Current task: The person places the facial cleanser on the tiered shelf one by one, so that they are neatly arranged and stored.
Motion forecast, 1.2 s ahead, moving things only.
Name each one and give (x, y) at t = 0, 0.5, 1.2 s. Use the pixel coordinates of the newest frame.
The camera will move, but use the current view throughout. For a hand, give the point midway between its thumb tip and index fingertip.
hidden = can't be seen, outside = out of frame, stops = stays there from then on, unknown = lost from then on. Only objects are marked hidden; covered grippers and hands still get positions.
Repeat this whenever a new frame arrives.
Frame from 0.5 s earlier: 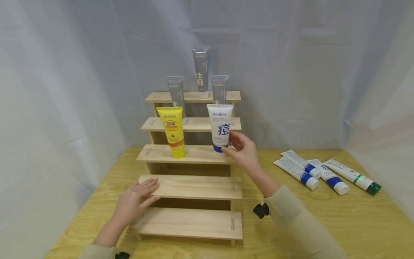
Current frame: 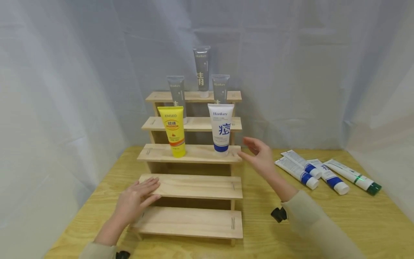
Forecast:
right hand: (232, 145) (250, 152) (274, 161)

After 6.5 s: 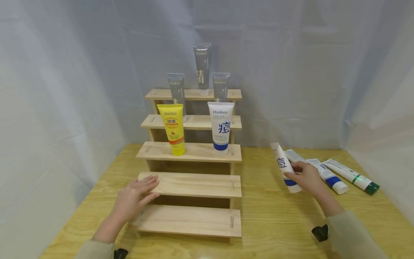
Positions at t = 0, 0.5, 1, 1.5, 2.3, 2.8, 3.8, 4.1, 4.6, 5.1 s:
white tube with blue band: (285, 167) (278, 167) (269, 167) (255, 168) (235, 170) (219, 165) (191, 165) (185, 162) (176, 164) (172, 164)
right hand: (276, 168) (269, 167) (261, 169) (247, 171) (228, 170) (212, 167) (185, 167) (180, 165) (172, 165) (168, 166)

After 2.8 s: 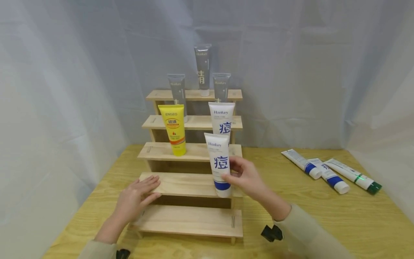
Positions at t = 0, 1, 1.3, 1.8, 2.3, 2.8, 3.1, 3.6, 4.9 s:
white tube with blue band: (220, 165) (192, 165) (186, 163) (177, 164) (173, 165) stops
right hand: (213, 167) (187, 167) (181, 165) (173, 166) (169, 166) (170, 164) (170, 164) (177, 162) (227, 167)

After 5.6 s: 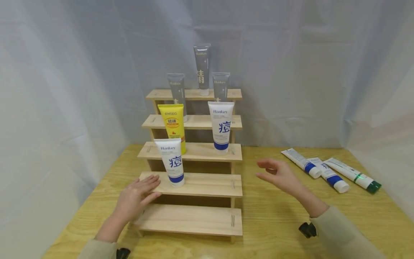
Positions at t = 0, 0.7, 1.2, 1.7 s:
right hand: (247, 167) (260, 164) (272, 162) (284, 158)

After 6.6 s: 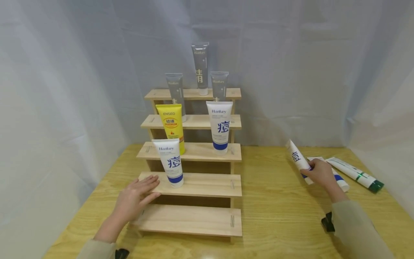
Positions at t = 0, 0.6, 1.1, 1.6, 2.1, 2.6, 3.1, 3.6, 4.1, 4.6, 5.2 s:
white tube with blue band: hidden (282, 159) (270, 160) (251, 161) (241, 155) (230, 158) (226, 159) (221, 160) stops

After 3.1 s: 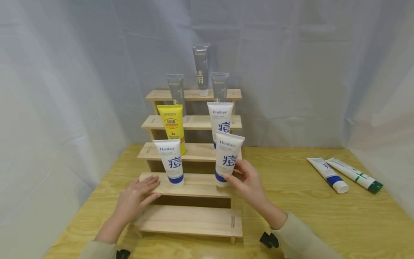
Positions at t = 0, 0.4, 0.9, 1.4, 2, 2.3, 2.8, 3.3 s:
right hand: (217, 166) (217, 168) (214, 168) (214, 168) (215, 169) (215, 169) (218, 172) (229, 174)

